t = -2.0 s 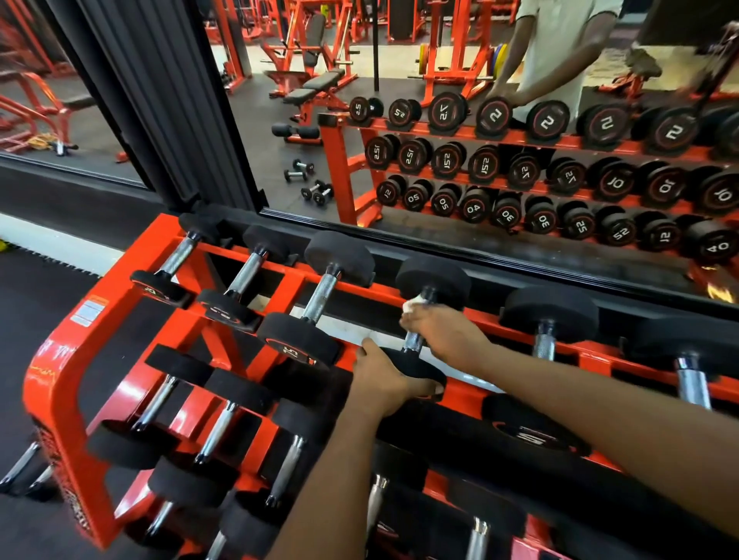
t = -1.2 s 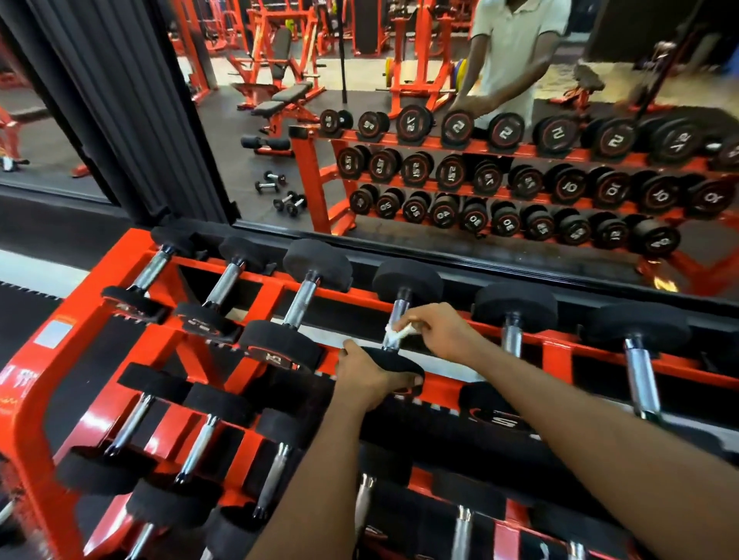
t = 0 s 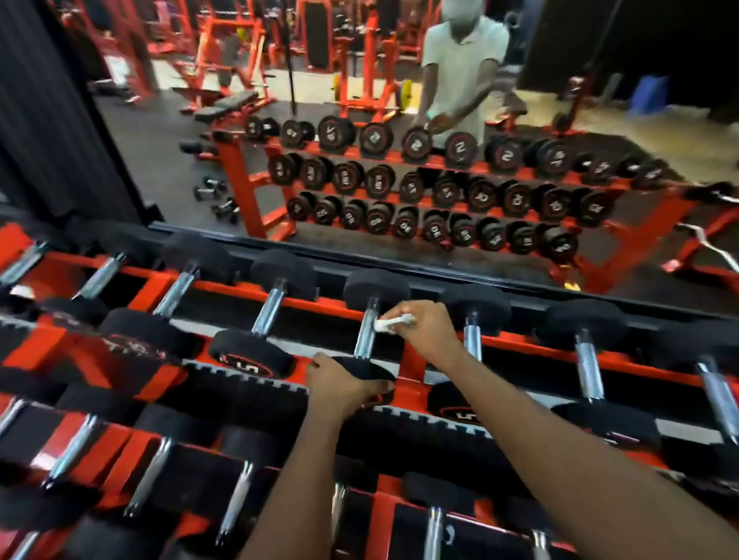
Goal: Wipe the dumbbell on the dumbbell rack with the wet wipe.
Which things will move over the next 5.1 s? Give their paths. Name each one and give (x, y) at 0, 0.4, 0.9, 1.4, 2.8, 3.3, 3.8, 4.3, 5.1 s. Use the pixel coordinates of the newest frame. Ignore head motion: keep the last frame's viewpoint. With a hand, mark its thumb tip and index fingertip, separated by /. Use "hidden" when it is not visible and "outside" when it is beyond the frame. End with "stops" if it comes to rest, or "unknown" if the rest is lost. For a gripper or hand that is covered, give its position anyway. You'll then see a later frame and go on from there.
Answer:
white wet wipe: (391, 323) (359, 340) hidden hidden (372, 310) (381, 317) (374, 321) (365, 323) (382, 347)
left hand: (394, 377)/(341, 370) (393, 386)/(334, 366) (394, 386)/(337, 365) (390, 386)/(338, 365) (390, 391)/(333, 361) stops
right hand: (389, 329)/(383, 323) (377, 340)/(356, 344) (373, 347)/(346, 358) (372, 352)/(350, 365) (390, 328)/(368, 303) (379, 325)/(372, 317) (382, 324)/(376, 322) (376, 327)/(364, 319) (372, 344)/(369, 352)

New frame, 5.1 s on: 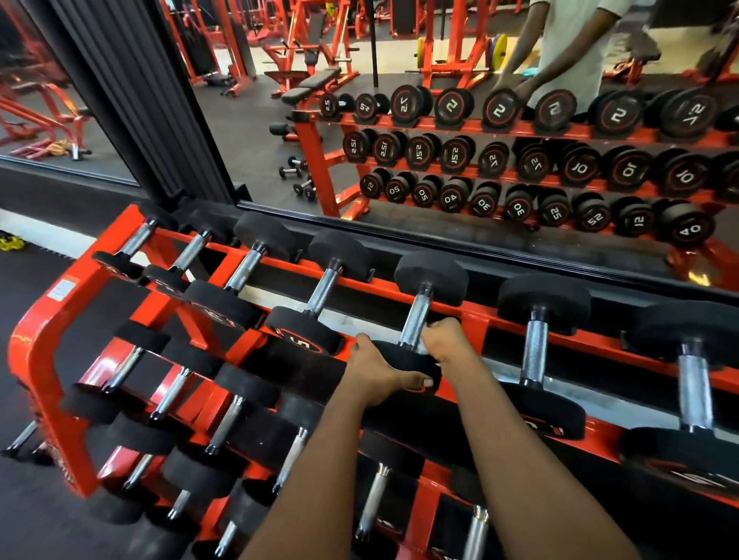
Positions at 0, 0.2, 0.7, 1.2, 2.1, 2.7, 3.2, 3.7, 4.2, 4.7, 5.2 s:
white wet wipe: (432, 334) (436, 341) (556, 365) (545, 354) (541, 339) (539, 330) (532, 343) (534, 333) (549, 356) (541, 367) (548, 365)
left hand: (430, 384)/(379, 346) (432, 384)/(378, 342) (527, 393)/(480, 361) (595, 430)/(494, 383) (586, 424)/(506, 385) (591, 426)/(506, 385) stops
right hand: (422, 330)/(418, 338) (446, 347)/(433, 342) (565, 357)/(569, 357) (555, 373)/(530, 362) (551, 357)/(511, 355) (557, 360)/(518, 350) (556, 352)/(519, 325) (556, 358)/(535, 327) (543, 339)/(539, 355) (549, 365)/(534, 359) (546, 369)/(539, 379)

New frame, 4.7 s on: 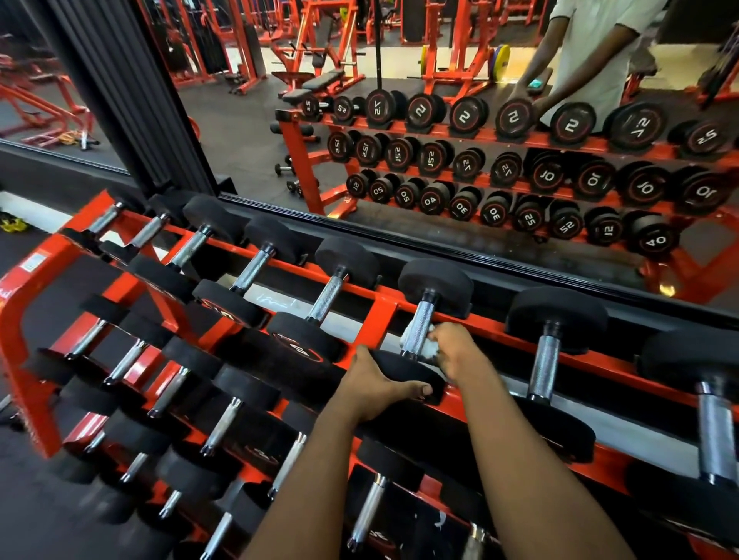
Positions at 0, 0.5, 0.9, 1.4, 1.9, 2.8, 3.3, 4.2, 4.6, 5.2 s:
white wet wipe: (425, 343) (429, 341) (411, 323) hidden hidden (563, 382) hidden hidden (552, 397) (561, 337)
left hand: (432, 389)/(381, 354) (431, 391)/(382, 354) (432, 390)/(382, 351) (430, 391)/(381, 354) (434, 393)/(380, 360) (629, 463)/(503, 405) (590, 456)/(532, 423) (607, 458)/(522, 405) stops
right hand: (431, 342)/(420, 336) (426, 345)/(420, 353) (425, 322)/(417, 328) (418, 339)/(405, 350) (429, 363)/(408, 361) (593, 385)/(557, 375) (556, 390)/(521, 393) (564, 398)/(562, 397) (550, 404)/(544, 406) (584, 346)/(557, 329)

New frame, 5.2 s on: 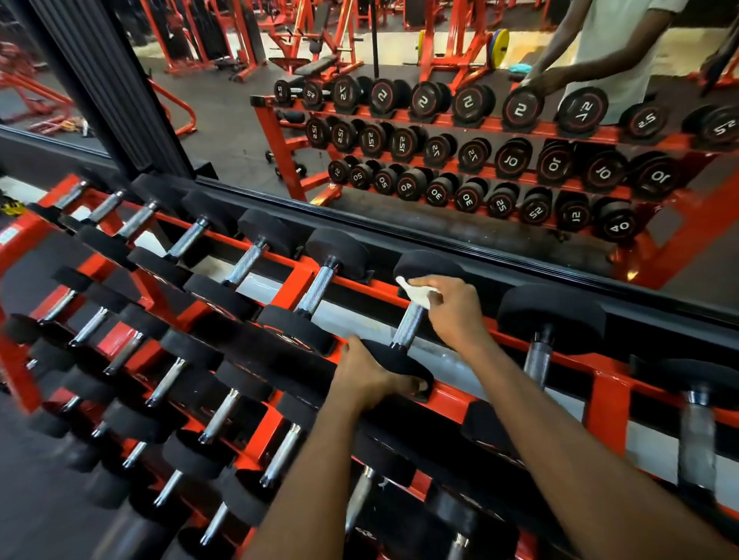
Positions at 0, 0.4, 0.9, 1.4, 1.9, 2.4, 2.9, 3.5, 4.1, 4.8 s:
white wet wipe: (417, 292) (407, 306) (405, 319) (413, 298) (416, 297) (426, 306) (417, 311) (420, 327) (406, 328) (503, 362)
right hand: (435, 300)/(414, 285) (427, 327)/(397, 315) (418, 322)/(400, 324) (436, 328)/(413, 305) (437, 313)/(415, 295) (425, 312)/(421, 303) (415, 307)/(406, 301) (420, 329)/(414, 325) (419, 329)/(403, 320) (514, 373)/(504, 357)

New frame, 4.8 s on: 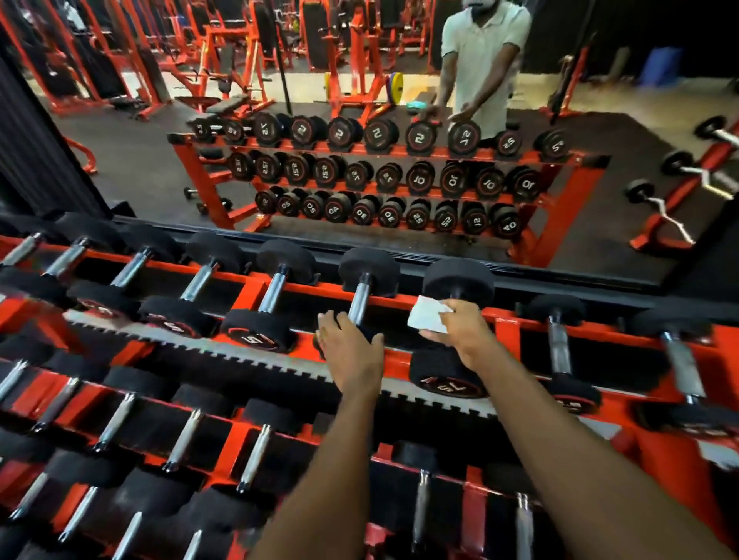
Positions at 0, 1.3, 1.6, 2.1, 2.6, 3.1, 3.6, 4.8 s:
white wet wipe: (428, 314) hidden hidden (452, 335) (468, 344) (463, 343) (461, 338) (450, 303)
left hand: (381, 336)/(343, 319) (488, 365)/(431, 337) (490, 365)/(431, 338) (486, 380)/(430, 346) (490, 380)/(423, 340) stops
right hand: (437, 320)/(429, 310) (461, 341)/(440, 351) (464, 337)/(438, 345) (478, 350)/(456, 354) (470, 354)/(462, 356) (461, 349)/(453, 352) (469, 349)/(455, 336) (467, 321)/(440, 316)

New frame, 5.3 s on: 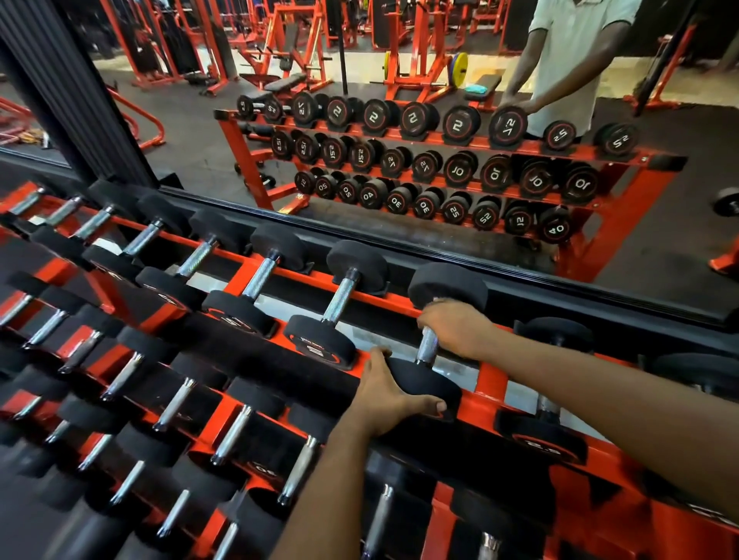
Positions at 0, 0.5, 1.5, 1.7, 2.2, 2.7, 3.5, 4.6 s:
white wet wipe: (433, 310) (434, 308) (445, 347) (427, 348) (533, 365) (549, 403) (545, 360) (566, 413)
left hand: (445, 407)/(393, 352) (445, 405)/(392, 350) (445, 406)/(393, 350) (445, 409)/(392, 350) (467, 391)/(444, 355) (597, 456)/(508, 421) (598, 455)/(515, 424) (588, 442)/(515, 426)
right hand: (443, 328)/(428, 328) (452, 336)/(421, 320) (444, 345)/(434, 342) (438, 343)/(430, 344) (545, 377)/(534, 355) (576, 415)/(539, 414) (560, 375)/(536, 371) (574, 424)/(558, 399)

